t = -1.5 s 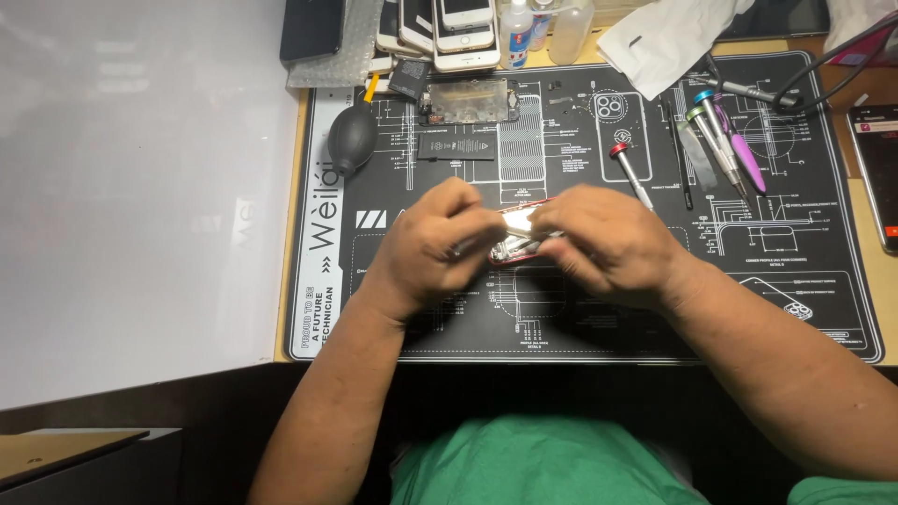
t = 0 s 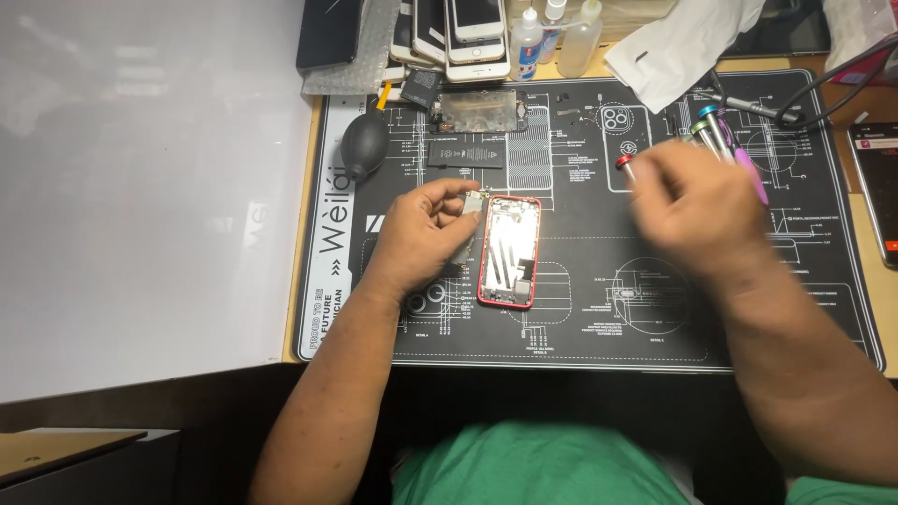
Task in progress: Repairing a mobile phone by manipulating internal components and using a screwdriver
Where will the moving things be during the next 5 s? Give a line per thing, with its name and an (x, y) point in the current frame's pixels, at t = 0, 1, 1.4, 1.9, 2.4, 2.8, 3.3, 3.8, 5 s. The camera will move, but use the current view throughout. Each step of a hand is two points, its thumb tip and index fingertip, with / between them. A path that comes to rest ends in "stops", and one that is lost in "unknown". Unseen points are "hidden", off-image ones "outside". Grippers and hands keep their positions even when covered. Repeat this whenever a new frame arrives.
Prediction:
red open phone housing: (509, 251) (509, 251) (509, 253) (503, 250) (506, 254) (504, 254) (498, 253) (498, 253) (538, 243)
phone logic board: (469, 224) hidden hidden hidden (484, 210) (480, 207) hidden hidden (434, 198)
black spudger stick: hidden (661, 191) (592, 257) (634, 207) (621, 231) (619, 231) (732, 141) hidden (687, 163)
red-capped screwdriver: (630, 173) (630, 173) (630, 173) (630, 173) (630, 173) (630, 173) (630, 173) (630, 173) (730, 123)
left hand: (478, 216)/(482, 190) (491, 217)/(501, 205) (461, 232)/(474, 235) (499, 227)/(503, 220) (485, 221)/(497, 168) (487, 217)/(504, 192) (436, 204)/(455, 185) (452, 206)/(461, 191) (508, 234)/(498, 197)
right hand: (647, 165)/(644, 178) (660, 148)/(672, 126) (592, 223)/(580, 202) (594, 209)/(579, 201) (578, 238)/(572, 231) (579, 240)/(574, 234) (699, 127)/(692, 123) (661, 195)/(686, 163) (685, 145)/(685, 139)

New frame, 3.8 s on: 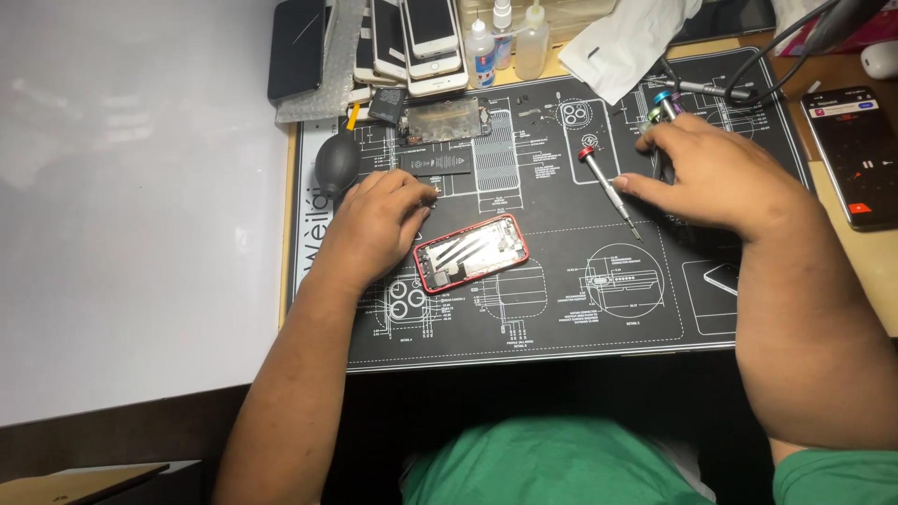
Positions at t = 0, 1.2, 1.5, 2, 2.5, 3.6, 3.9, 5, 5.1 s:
red open phone housing: (471, 254) (507, 239) (506, 238) (526, 236) stops
red-capped screwdriver: (608, 188) (657, 106) (642, 101) (609, 103) (576, 117) (639, 69) (556, 139) (650, 167) (650, 167)
left hand: (424, 212)/(431, 198) (476, 233)/(465, 200) (459, 247)/(482, 178) (489, 261)/(500, 179) (469, 158)/(483, 141) (478, 131)/(474, 133) (478, 130)/(475, 133) (479, 143)/(473, 152) (480, 142)/(473, 148)
right hand: (620, 181)/(644, 149) (637, 131)/(636, 125) (615, 122)/(619, 113) (586, 127)/(586, 112) (561, 131)/(553, 117) (621, 78)/(612, 98) (551, 178)/(571, 176) (687, 127)/(690, 139) (684, 125)/(688, 140)

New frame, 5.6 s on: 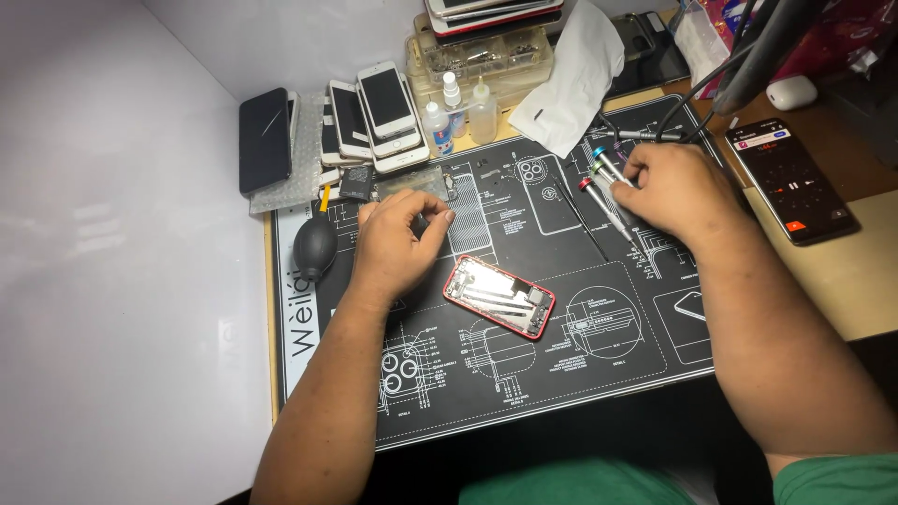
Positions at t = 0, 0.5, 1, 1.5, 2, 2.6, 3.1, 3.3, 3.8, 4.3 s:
green-capped screwdriver: (615, 188) (618, 158) (536, 162) (524, 180) stops
left hand: (448, 216)/(442, 223) (447, 218)/(445, 226) (444, 215)/(440, 212) (447, 215)/(442, 212) (440, 214)/(439, 210) (463, 218)/(456, 193) (464, 215)/(461, 197) (465, 216)/(466, 206) (464, 217)/(464, 214) (464, 220)/(463, 215)
right hand: (616, 189)/(630, 183) (616, 164)/(633, 179) (531, 169)/(527, 160) (517, 188)/(507, 181) (523, 181)/(512, 173) (512, 189)/(506, 175) stops

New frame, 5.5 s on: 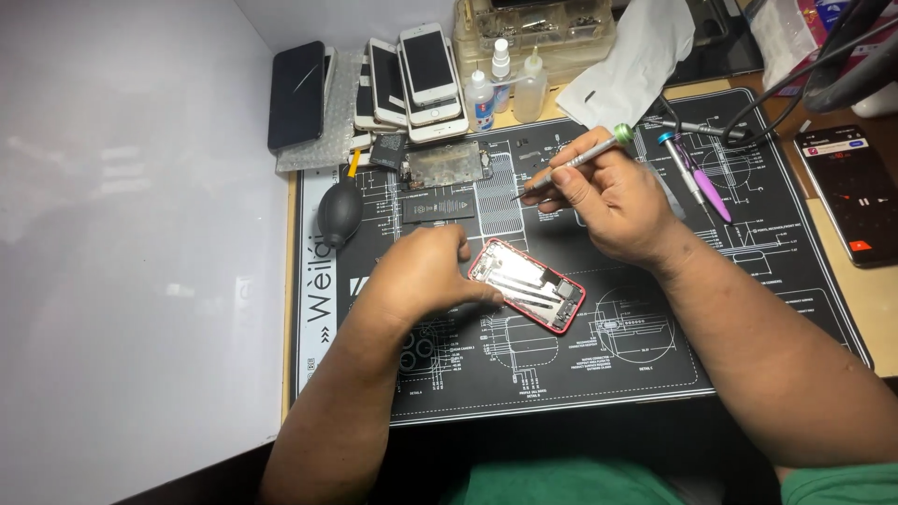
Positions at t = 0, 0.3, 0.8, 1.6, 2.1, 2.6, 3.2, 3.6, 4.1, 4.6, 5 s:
red open phone housing: (528, 286) (540, 288) (553, 290) stops
green-capped screwdriver: (575, 163) (560, 178) (567, 180) (561, 187) (560, 187) (561, 186) (559, 188) (559, 186) (555, 191) (551, 196) (550, 199)
left hand: (494, 297)/(461, 265) (505, 290)/(485, 254) (513, 274)/(521, 263) (473, 239)/(483, 235) (473, 244)/(484, 241) (496, 251)/(521, 251) (489, 255)/(515, 249) (497, 259)/(522, 269) (500, 257)/(518, 274) (501, 262)/(517, 280) (499, 267)/(518, 282)
right hand: (558, 170)/(554, 166) (543, 187)/(539, 186) (552, 190)/(549, 195) (542, 203)/(542, 206) (543, 203)/(543, 204) (547, 202)/(546, 200) (547, 203)/(546, 202) (547, 204)/(545, 202) (547, 208)/(546, 200) (543, 212)/(540, 203) (541, 215)/(539, 202)

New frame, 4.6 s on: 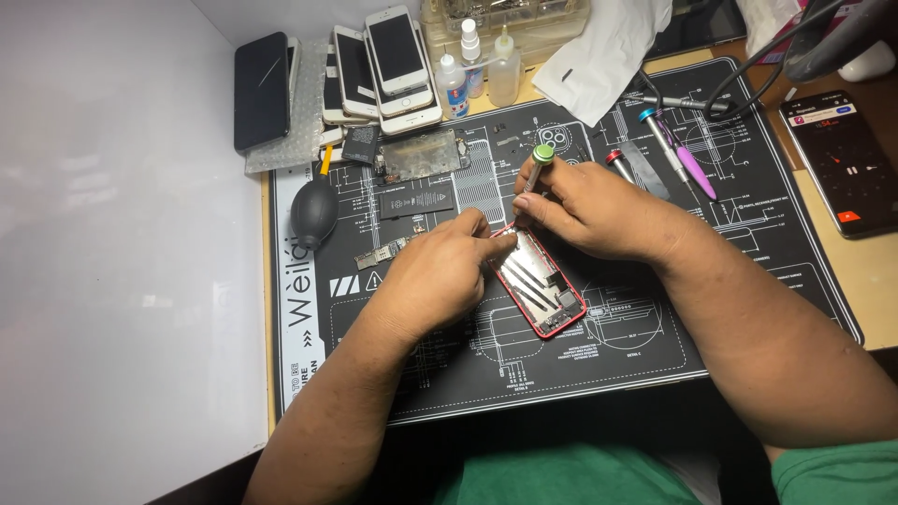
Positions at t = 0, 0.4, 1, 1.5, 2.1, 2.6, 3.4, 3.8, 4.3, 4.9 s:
green-capped screwdriver: (530, 181) (529, 185) (516, 202) (511, 200) (511, 199) (513, 197) (507, 201) (514, 193) stops
left hand: (481, 253)/(500, 270) (479, 258)/(500, 273) (484, 257)/(496, 272) (482, 257)/(502, 269) (484, 254)/(501, 272) (476, 249)/(507, 260) (474, 250)/(511, 248) (464, 240)/(503, 231) (476, 246)/(505, 253) (487, 251)/(503, 258)
right hand: (522, 198)/(520, 189) (521, 201)/(519, 188) (507, 218)/(518, 214) (506, 216)/(481, 162) (499, 210)/(469, 167) (507, 202)/(482, 163) (509, 207)/(474, 165) (521, 207)/(486, 152) stops

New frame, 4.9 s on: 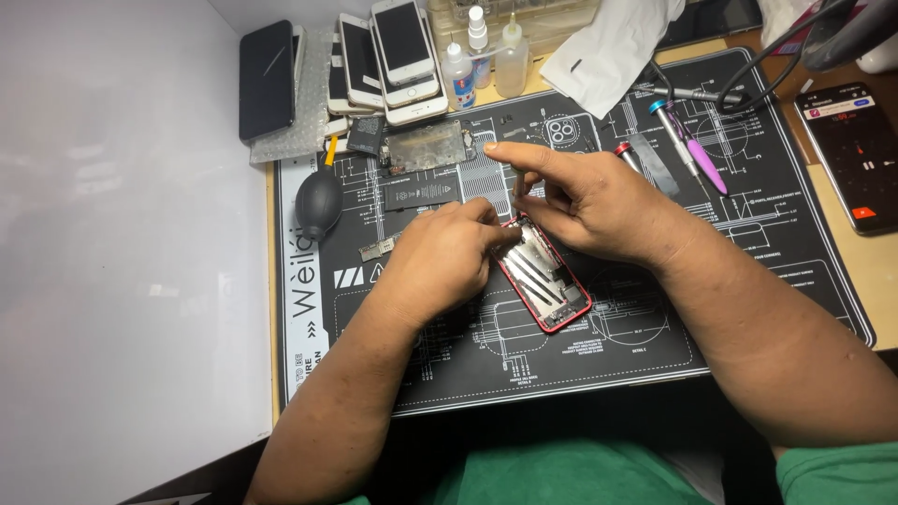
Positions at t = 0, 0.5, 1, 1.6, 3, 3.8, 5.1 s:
red-capped screwdriver: (633, 163) (633, 163) (633, 163) (633, 163) (633, 163) (633, 163) (662, 188)
green-capped screwdriver: (518, 187) (520, 185) (520, 185) (519, 185) (520, 189) (665, 154) (664, 145)
left hand: (492, 244)/(508, 251) (505, 243)/(513, 244) (509, 246)/(517, 248) (505, 247)/(515, 248) (478, 232)/(484, 219) (458, 198)/(460, 200) (416, 174)/(423, 183)
right hand: (524, 203)/(492, 147) (526, 200)/(493, 146) (525, 202)/(493, 145) (525, 202)/(493, 148) (526, 203)/(492, 155) (663, 184)/(640, 101) (642, 174)/(674, 201)

